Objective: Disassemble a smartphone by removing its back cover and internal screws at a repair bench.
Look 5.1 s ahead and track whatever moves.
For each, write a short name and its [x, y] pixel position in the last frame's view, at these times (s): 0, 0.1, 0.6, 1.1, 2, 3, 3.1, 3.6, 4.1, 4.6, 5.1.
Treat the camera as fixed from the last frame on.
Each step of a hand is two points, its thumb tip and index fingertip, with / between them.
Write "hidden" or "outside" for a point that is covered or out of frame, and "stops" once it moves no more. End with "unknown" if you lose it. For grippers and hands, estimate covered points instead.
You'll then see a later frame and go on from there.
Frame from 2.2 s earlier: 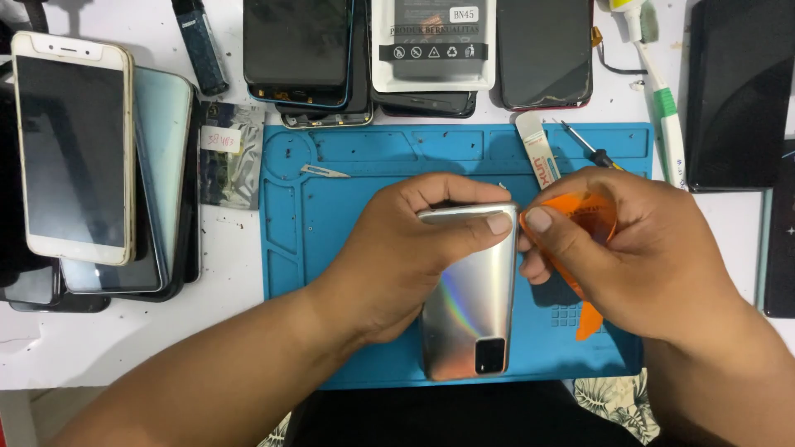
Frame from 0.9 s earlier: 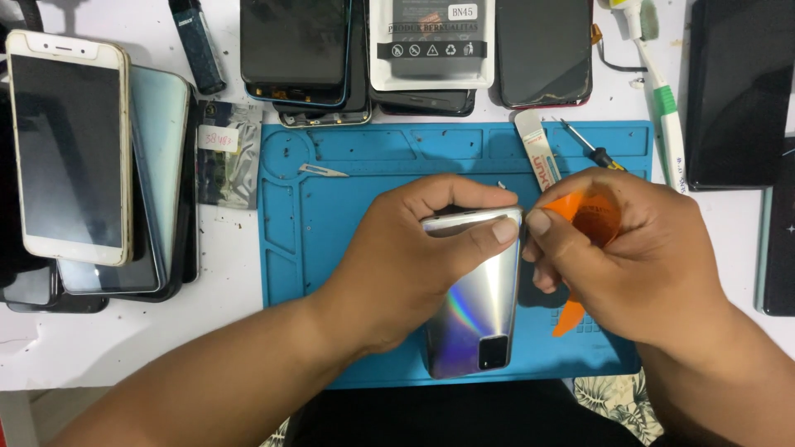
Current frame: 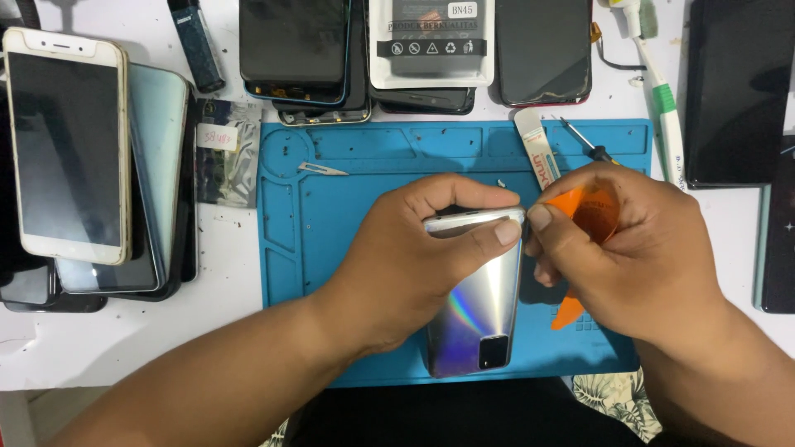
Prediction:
orange flexible plastic card: [589, 223] [590, 223] [589, 223] [587, 221] [591, 227] [599, 229] [598, 229] [595, 229] [593, 228] [594, 193] [608, 201]
Yaxun flat metal pry tool: [539, 155] [539, 155] [539, 155] [539, 155] [539, 155] [539, 155] [539, 155] [539, 155] [539, 155] [539, 155] [565, 165]
left hand: [514, 227]/[516, 206] [515, 227]/[516, 206] [514, 228]/[514, 208] [512, 227]/[512, 203] [507, 221]/[511, 197] [514, 232]/[514, 210] [514, 231]/[514, 209] [514, 232]/[512, 210] [514, 233]/[513, 211] [489, 200]/[490, 185] [494, 203]/[501, 181]
right hand: [534, 206]/[535, 220] [537, 204]/[537, 221] [532, 203]/[538, 223] [528, 206]/[537, 222] [533, 214]/[535, 230] [539, 213]/[540, 223] [542, 209]/[542, 223] [541, 209]/[542, 216] [539, 211]/[539, 221] [537, 201]/[583, 170] [571, 197]/[586, 189]

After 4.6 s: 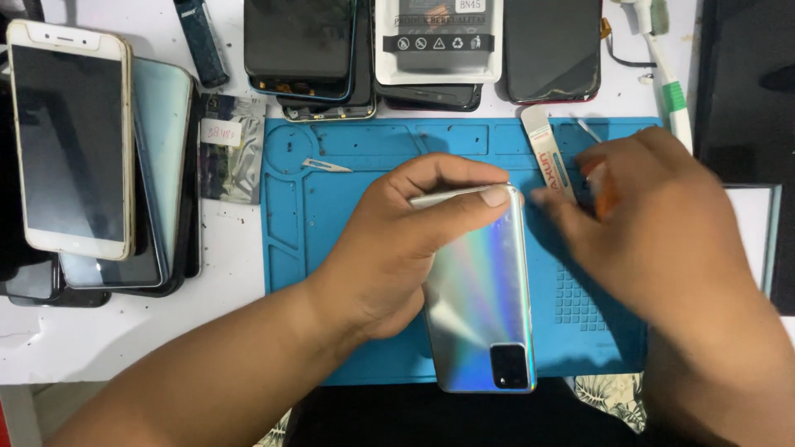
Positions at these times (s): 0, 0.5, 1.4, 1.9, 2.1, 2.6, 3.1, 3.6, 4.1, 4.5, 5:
orange flexible plastic card: [604, 192] [618, 201] [646, 204] [647, 205] [645, 210] [635, 216] [627, 220] [629, 221] [635, 222] [630, 191] [605, 178]
Yaxun flat metal pry tool: [548, 159] [577, 164] [647, 156] [649, 159] [650, 167] [644, 178] [659, 175] [666, 186] [676, 174] [593, 127] [523, 199]
left hand: [499, 199]/[500, 183] [504, 201]/[511, 180] [495, 200]/[515, 172] [492, 199]/[517, 174] [497, 197]/[514, 172] [496, 194]/[509, 173] [503, 201]/[514, 188] [505, 205]/[517, 187] [506, 208]/[514, 196] [509, 212]/[522, 189] [503, 189]/[459, 232]
right hand: [545, 200]/[593, 169] [580, 197]/[596, 188] [565, 165]/[567, 175] [565, 164]/[570, 183] [561, 163]/[563, 185] [560, 172]/[561, 192] [550, 186]/[603, 189] [547, 191]/[605, 200] [552, 189]/[583, 196] [564, 199]/[617, 130] [560, 201]/[620, 107]

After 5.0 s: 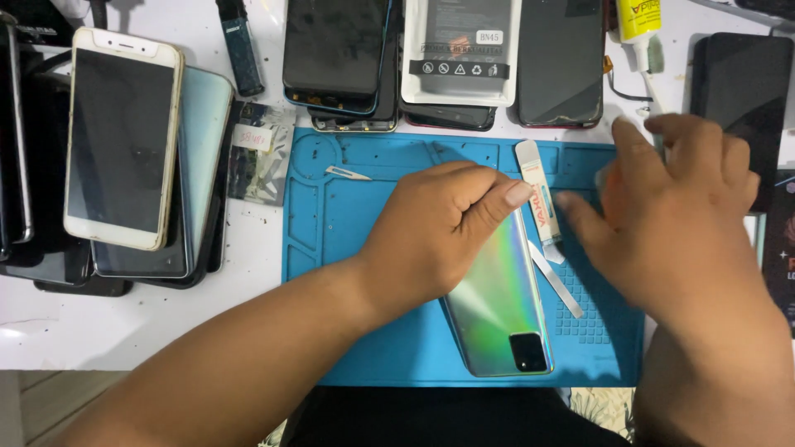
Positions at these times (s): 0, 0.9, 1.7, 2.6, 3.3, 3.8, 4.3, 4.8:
silver iridescent Oppo smartphone: [494, 286] [496, 293] [495, 294] [499, 294] [506, 300] stops
orange flexible plastic card: [609, 189] [600, 179] [600, 179] [600, 179] [600, 179] [600, 179] [600, 179] [616, 225]
Yaxun flat metal pry tool: [539, 199] [674, 174] [653, 235] [639, 177] [629, 171] [623, 174] [527, 152] [527, 152]
left hand: [522, 188]/[477, 228] [522, 204]/[502, 227] [521, 203]/[488, 225] [519, 204]/[501, 220] [552, 296]/[508, 215] [557, 281]/[496, 217] [550, 279]/[491, 210] [553, 276]/[492, 212]
right hand: [566, 210]/[622, 126] [583, 206]/[593, 206] [556, 220]/[593, 236] [551, 198]/[593, 177] [553, 206]/[578, 192] [547, 204]/[571, 199] [600, 158]/[655, 101] [577, 217]/[637, 148]

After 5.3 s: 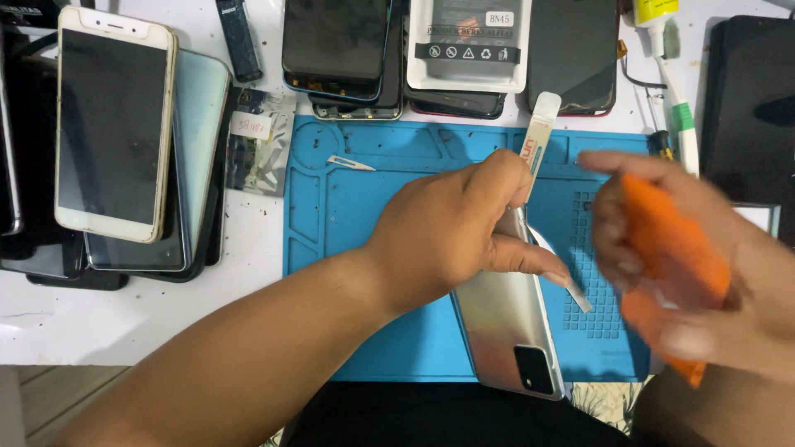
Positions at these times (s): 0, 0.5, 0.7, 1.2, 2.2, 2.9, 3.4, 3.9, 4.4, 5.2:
orange flexible plastic card: [673, 267] [588, 217] [590, 216] [581, 221] [584, 234] [579, 246] [580, 280] [592, 328] [590, 337] [591, 345]
left hand: [549, 255]/[500, 214] [556, 265]/[510, 217] [558, 266]/[522, 214] [539, 241]/[497, 221] [564, 303]/[495, 228] [542, 218]/[498, 212] [535, 207]/[488, 207] [539, 207]/[490, 207] [530, 207]/[493, 207] [539, 203]/[497, 203]
right hand: [643, 317]/[584, 155] [541, 193]/[552, 245] [541, 196]/[560, 251] [546, 213]/[547, 249] [538, 232]/[549, 272] [533, 247]/[550, 288] [537, 281]/[560, 326] [546, 321]/[571, 370] [546, 329]/[564, 373] [547, 343]/[549, 372]

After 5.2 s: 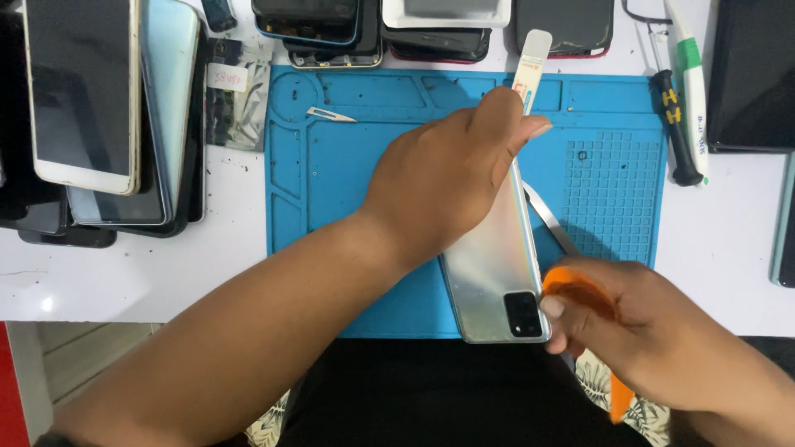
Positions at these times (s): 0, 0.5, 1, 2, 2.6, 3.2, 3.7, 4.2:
silver iridescent Oppo smartphone: [489, 246] [535, 166] [528, 114] [515, 101] [498, 87] [474, 72] [459, 54] [437, 52]
orange flexible plastic card: [589, 298] [644, 252] [624, 211] [597, 209] [583, 230] [572, 231] [590, 205] [561, 212]
left hand: [534, 148]/[489, 150] [456, 52]/[456, 37] [542, 142]/[496, 61] [524, 127]/[486, 52] [506, 106]/[473, 46] [490, 91]/[451, 33] [475, 90]/[431, 11] [450, 70]/[422, 15]
right hand: [546, 301]/[548, 331] [593, 247]/[589, 250] [567, 192]/[555, 227] [551, 191]/[535, 225] [533, 210]/[519, 250] [530, 205]/[511, 226] [555, 170]/[537, 200] [534, 173]/[506, 194]

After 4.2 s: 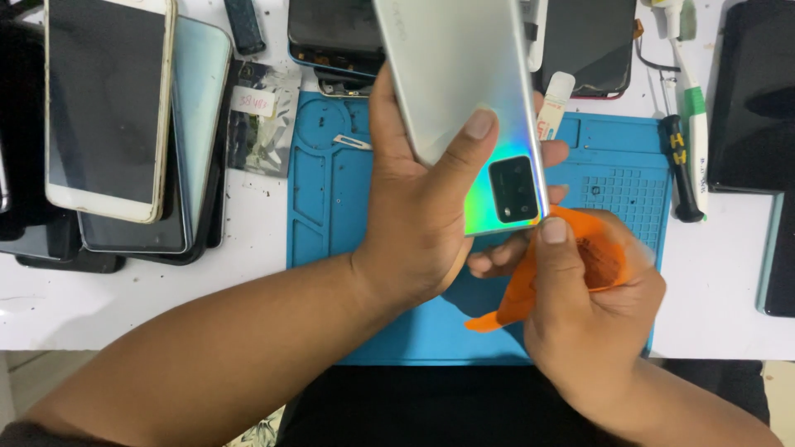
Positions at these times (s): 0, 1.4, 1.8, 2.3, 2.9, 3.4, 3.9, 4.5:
silver iridescent Oppo smartphone: [466, 99] [453, 99] [432, 95] [440, 92] [558, 108] [571, 337] [516, 331] [498, 334]
orange flexible plastic card: [579, 258] [579, 249] [536, 247] [546, 245] [679, 242] [716, 222] [608, 245] [547, 266]
left hand: [487, 125]/[446, 57] [488, 121]/[426, 43] [457, 113]/[421, 69] [463, 109]/[449, 82] [468, 141]/[547, 90] [535, 200]/[657, 311] [538, 240]/[589, 338] [516, 236]/[572, 307]
right hand: [553, 220]/[522, 235] [556, 207]/[532, 230] [511, 212]/[492, 237] [541, 197]/[515, 214] [694, 163]/[683, 157] [661, 271]/[634, 257] [593, 259]/[582, 269] [572, 278]/[556, 282]

